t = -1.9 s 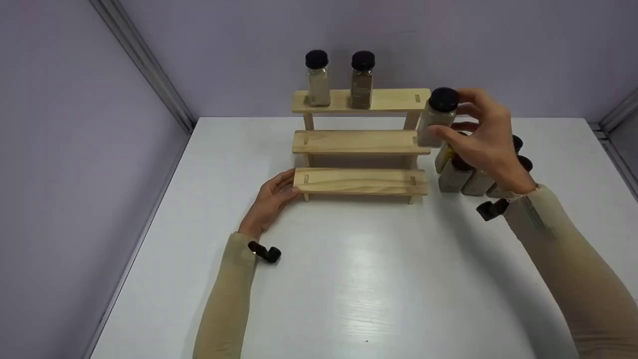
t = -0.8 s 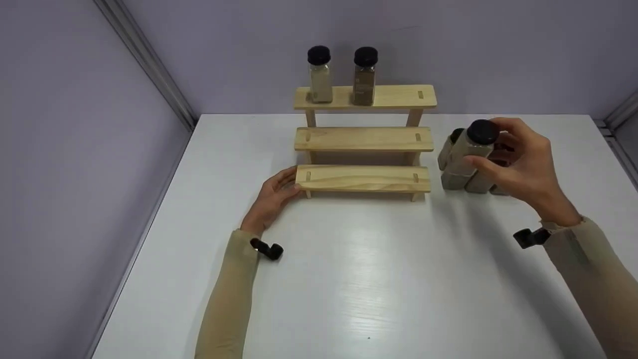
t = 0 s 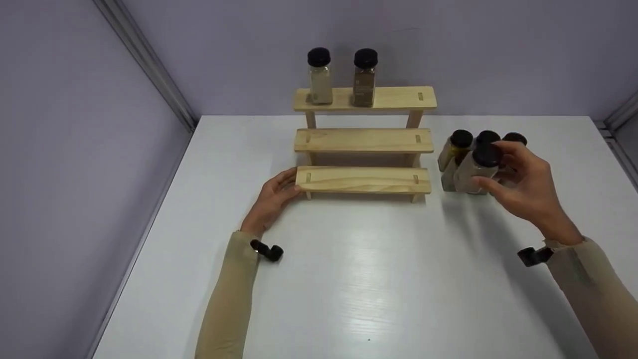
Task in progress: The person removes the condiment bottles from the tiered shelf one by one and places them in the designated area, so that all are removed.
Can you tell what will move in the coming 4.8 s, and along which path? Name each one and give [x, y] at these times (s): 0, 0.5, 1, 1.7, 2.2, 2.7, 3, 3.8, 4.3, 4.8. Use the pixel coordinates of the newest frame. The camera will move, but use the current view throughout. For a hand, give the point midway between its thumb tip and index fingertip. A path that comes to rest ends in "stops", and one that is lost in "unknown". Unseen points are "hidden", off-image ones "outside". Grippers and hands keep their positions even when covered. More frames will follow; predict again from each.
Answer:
black-capped bottle of gray spice: [477, 169] [475, 176] [471, 184] [464, 189] [464, 192] stops
right hand: [478, 164] [477, 173] [472, 181] [466, 185] [465, 188] [465, 189] [465, 189] [466, 173] [444, 129] [411, 95]

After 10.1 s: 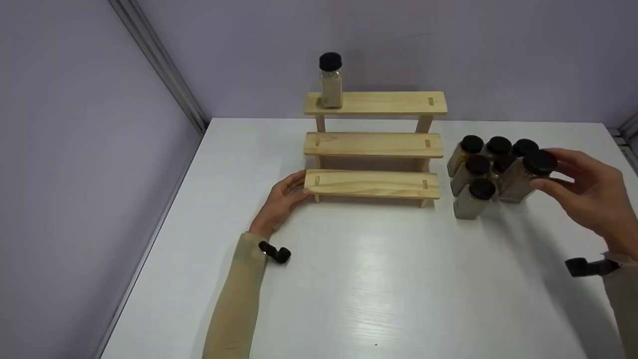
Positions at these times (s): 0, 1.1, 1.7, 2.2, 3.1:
black-capped bottle of brown spice: [524, 176] [514, 192] [508, 197] [502, 201] [501, 202]
right hand: [535, 168] [524, 185] [515, 190] [509, 195] [509, 196]

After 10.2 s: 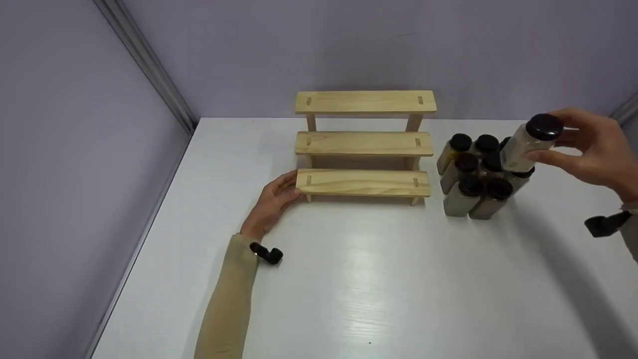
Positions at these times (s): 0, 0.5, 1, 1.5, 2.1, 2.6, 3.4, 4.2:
black-capped bottle of cream spice: [529, 144] [550, 154] [556, 163] [549, 174] [541, 181] [536, 187] [523, 200] [518, 203]
right hand: [529, 140] [550, 148] [557, 157] [550, 169] [542, 180] [537, 186] [523, 199] [519, 201]

